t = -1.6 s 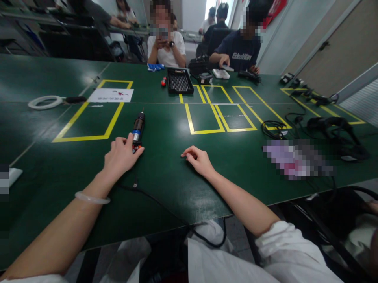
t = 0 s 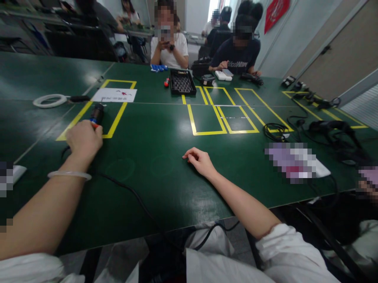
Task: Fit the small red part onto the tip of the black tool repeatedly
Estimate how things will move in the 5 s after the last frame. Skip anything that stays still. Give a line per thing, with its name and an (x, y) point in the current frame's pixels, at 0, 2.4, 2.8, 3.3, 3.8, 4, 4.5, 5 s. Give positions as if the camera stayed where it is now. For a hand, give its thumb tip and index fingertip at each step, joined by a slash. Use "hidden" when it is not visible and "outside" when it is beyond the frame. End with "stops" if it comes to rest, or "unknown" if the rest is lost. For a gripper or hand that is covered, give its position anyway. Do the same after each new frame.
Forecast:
black electric screwdriver with blue label: (96, 118) (98, 120) (129, 129) (170, 140) (174, 141) stops
small red part: (96, 126) (182, 160) (183, 158) (186, 156) (182, 158) (181, 158) (181, 157) (177, 158)
left hand: (104, 126)/(96, 126) (108, 137)/(95, 127) (139, 146)/(128, 132) (177, 161)/(171, 144) (181, 163)/(176, 145) (181, 163)/(177, 144) (182, 160)/(175, 143) (179, 159)/(173, 142)

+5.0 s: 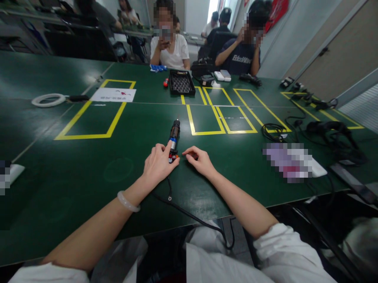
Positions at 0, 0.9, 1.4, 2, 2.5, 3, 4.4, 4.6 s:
black electric screwdriver with blue label: (174, 139) (116, 126) (92, 121) (92, 119) (92, 121) stops
small red part: (175, 157) (116, 141) (93, 134) (92, 131) (145, 134) (182, 159) stops
left hand: (177, 158)/(172, 142) (122, 141)/(109, 132) (101, 134)/(86, 127) (96, 133)/(82, 133) (144, 136)/(145, 135) (184, 162)/(184, 161) unknown

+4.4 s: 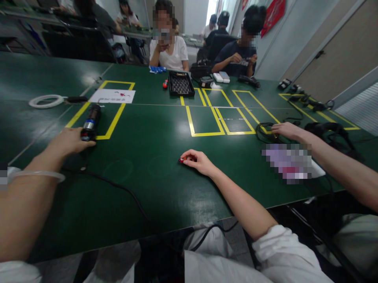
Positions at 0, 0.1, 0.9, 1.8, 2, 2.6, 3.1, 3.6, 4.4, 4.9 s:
black electric screwdriver with blue label: (93, 123) (94, 123) (172, 139) (177, 141) (177, 141) (177, 142) (175, 142) (158, 138) (91, 124) (85, 124)
small red part: (182, 160) (182, 160) (183, 159) (186, 158) (185, 159) (184, 158) (184, 157) (158, 156) (89, 139) (82, 137)
right hand: (183, 162)/(181, 159) (183, 162)/(181, 159) (185, 162)/(186, 161) (187, 160)/(188, 160) (186, 160)/(186, 160) (186, 159)/(184, 159) stops

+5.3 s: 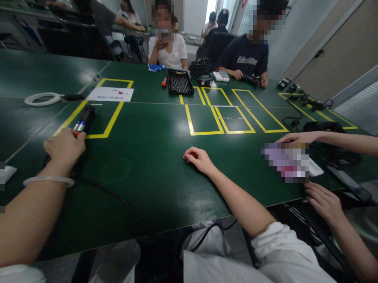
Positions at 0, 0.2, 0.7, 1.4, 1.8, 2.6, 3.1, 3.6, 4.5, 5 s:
black electric screwdriver with blue label: (83, 122) (86, 121) (86, 121) (86, 121) (86, 121) (98, 125) (159, 136) (172, 139) (174, 138) (169, 137)
small red part: (76, 134) (105, 127) (174, 157) (182, 161) (180, 159) (181, 157) (182, 157) (183, 156) (182, 155) (168, 156)
left hand: (91, 136)/(80, 137) (109, 128)/(102, 127) (175, 160)/(175, 156) (182, 165)/(183, 161) (105, 136)/(73, 123) (111, 144)/(96, 132) (165, 157)/(159, 141) (180, 163)/(174, 144) (182, 157)/(175, 141) (173, 156)/(166, 140)
right hand: (186, 156)/(185, 158) (186, 156)/(185, 158) (184, 159)/(183, 155) (182, 164)/(181, 160) (182, 162)/(180, 158) (182, 160)/(181, 157) (183, 159)/(183, 158) (184, 158)/(184, 158) (185, 157)/(182, 156) (187, 155)/(185, 154)

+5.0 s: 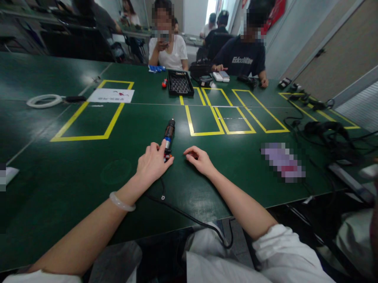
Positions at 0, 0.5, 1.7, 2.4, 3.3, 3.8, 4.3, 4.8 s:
black electric screwdriver with blue label: (168, 138) (127, 130) hidden (86, 122) (86, 122) (86, 122) (110, 127) (134, 133)
small red part: (168, 156) (127, 147) hidden hidden (180, 159) stops
left hand: (173, 157)/(166, 141) (132, 146)/(122, 135) unknown
right hand: (187, 156)/(185, 155) (186, 157)/(184, 157) (185, 157)/(183, 158) (185, 157)/(183, 158) (180, 162)/(180, 158) stops

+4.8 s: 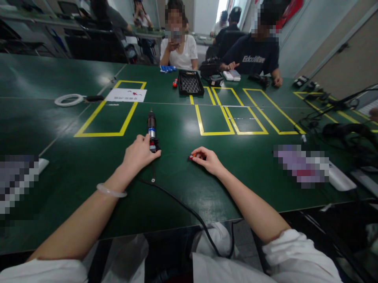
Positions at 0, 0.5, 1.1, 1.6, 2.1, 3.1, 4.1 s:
black electric screwdriver with blue label: (152, 130) (186, 139) (187, 138) (186, 138) (153, 130) (110, 119) (112, 121)
small red part: (191, 157) (194, 156) (192, 154) (188, 155) (152, 145) (110, 133) (160, 136)
left hand: (162, 150)/(150, 138) (191, 163)/(185, 146) (194, 160)/(186, 142) (191, 156)/(184, 139) (158, 145)/(149, 134) (117, 132)/(105, 129) (160, 138)/(159, 137)
right hand: (192, 159)/(192, 155) (194, 158)/(194, 157) (196, 156)/(192, 155) stops

